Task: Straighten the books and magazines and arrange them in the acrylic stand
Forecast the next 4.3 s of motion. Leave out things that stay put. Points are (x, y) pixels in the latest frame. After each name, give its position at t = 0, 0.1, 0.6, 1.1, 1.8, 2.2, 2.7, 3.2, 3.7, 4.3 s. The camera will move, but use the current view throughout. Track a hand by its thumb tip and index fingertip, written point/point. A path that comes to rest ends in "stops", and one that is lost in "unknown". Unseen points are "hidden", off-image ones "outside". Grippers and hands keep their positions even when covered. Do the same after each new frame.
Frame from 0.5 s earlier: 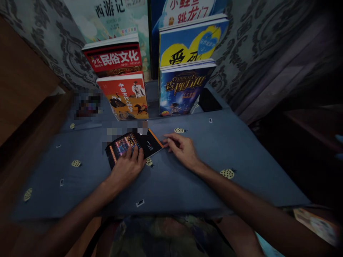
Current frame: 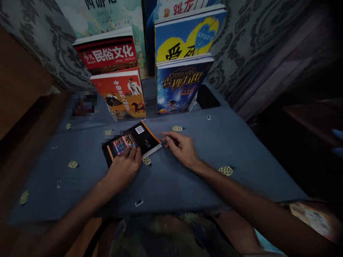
orange and black lion-cover book: (131, 145) (131, 145) (130, 146) (133, 144) (134, 141) (134, 141) (133, 140) (134, 142) (133, 142) (139, 184)
left hand: (138, 157)/(140, 149) (136, 158)/(140, 149) (136, 154)/(137, 149) (122, 151)/(119, 144) (144, 164)/(145, 156) (141, 163)/(145, 156) (144, 158)/(146, 150) (148, 126)/(150, 120) (129, 128)/(132, 122) (134, 160)/(142, 150)
right hand: (167, 138)/(159, 135) (167, 138)/(159, 134) (161, 145)/(153, 142) (154, 136)/(146, 132) (153, 136)/(144, 132) (156, 149)/(146, 148) (153, 157)/(146, 157) (151, 161)/(148, 161) (150, 170)/(143, 153) (162, 220)/(148, 209)

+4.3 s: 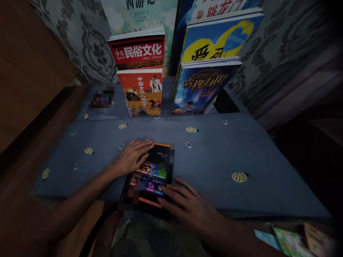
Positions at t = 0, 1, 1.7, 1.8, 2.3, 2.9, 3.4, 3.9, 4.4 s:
orange and black lion-cover book: (151, 176) (158, 134) (156, 144) (157, 144) (156, 144) (156, 143) (156, 143) (156, 141) (145, 141)
left hand: (147, 154)/(156, 146) (140, 130)/(144, 135) (139, 131)/(143, 121) (139, 131)/(143, 121) (141, 130)/(143, 122) (141, 129)/(142, 121) (162, 140)/(166, 133) (171, 172)/(180, 165) (168, 163)/(168, 157)
right hand: (171, 213)/(158, 201) (173, 124)/(175, 129) (144, 135)/(137, 128) (144, 135)/(138, 127) (167, 128)/(160, 122) (167, 129)/(164, 123) (172, 125)/(164, 120) (170, 127)/(164, 122) (169, 130)/(164, 123)

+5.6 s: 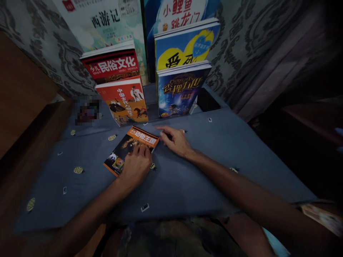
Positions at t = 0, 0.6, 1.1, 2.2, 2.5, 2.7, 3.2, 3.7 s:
orange and black lion-cover book: (131, 151) (133, 153) (138, 145) stops
left hand: (148, 154)/(147, 152) (131, 155)/(130, 145) (137, 147)/(135, 138) (147, 165)/(151, 157) (147, 164)/(150, 158) (149, 166)/(150, 157) (149, 136)/(152, 127) (141, 133)/(143, 126)
right hand: (160, 134)/(154, 130) (155, 136)/(149, 133) (150, 134)/(144, 129) (153, 144)/(145, 134) (154, 155)/(147, 140) (153, 162)/(146, 139) (153, 165)/(148, 139) (146, 150)/(144, 128)

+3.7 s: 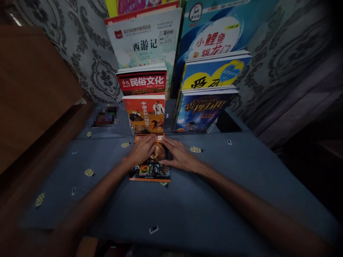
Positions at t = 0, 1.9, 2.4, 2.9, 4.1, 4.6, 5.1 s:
orange and black lion-cover book: (150, 157) (151, 157) (153, 161) (153, 163) (150, 146) (154, 177) (154, 175)
left hand: (155, 145)/(157, 137) (134, 134)/(141, 132) (134, 164)/(130, 140) (133, 171)/(131, 153) (132, 156)/(135, 145) (138, 181)/(151, 167) (140, 180)/(153, 168)
right hand: (158, 163)/(158, 140) (161, 165)/(163, 140) (174, 172)/(184, 149) (179, 171)/(176, 150) (175, 153)/(168, 139) (178, 175)/(163, 175) (136, 160)/(134, 150)

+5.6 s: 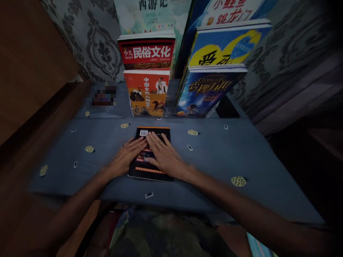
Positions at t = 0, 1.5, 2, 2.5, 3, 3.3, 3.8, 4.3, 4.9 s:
orange and black lion-cover book: (152, 152) (146, 107) (148, 88) (152, 88) (147, 95) stops
left hand: (138, 157)/(149, 143) (136, 108)/(133, 96) (134, 89)/(131, 81) (131, 92)/(130, 89) (131, 97)/(129, 88) (131, 96)/(130, 92) (130, 94)/(131, 93) (130, 94)/(131, 93) (120, 90)/(123, 88)
right hand: (143, 158)/(144, 137) (172, 109)/(163, 102) (165, 94)/(162, 98) (168, 96)/(166, 100) (165, 101)/(163, 97) (166, 104)/(165, 95) stops

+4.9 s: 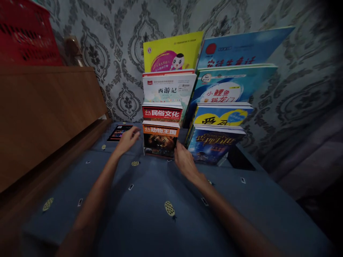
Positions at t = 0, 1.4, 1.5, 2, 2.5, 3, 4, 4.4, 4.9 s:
black book with red trim: (120, 133) (116, 152) (118, 163) (128, 183) (160, 197) (165, 195) (166, 194) stops
left hand: (137, 133)/(139, 131) (127, 164)/(127, 165) (132, 176)/(131, 177) (123, 185)/(123, 173) (153, 197)/(153, 182) (155, 177)/(156, 166) (167, 181)/(169, 169) (176, 199)/(185, 191) (182, 248)/(201, 249)
right hand: (176, 150)/(173, 141) (175, 158)/(181, 142) (177, 163)/(184, 146) (167, 192)/(158, 183) (170, 189)/(166, 177) (161, 185)/(156, 174) (181, 172)/(174, 162) (179, 174)/(172, 164) (178, 178)/(172, 168)

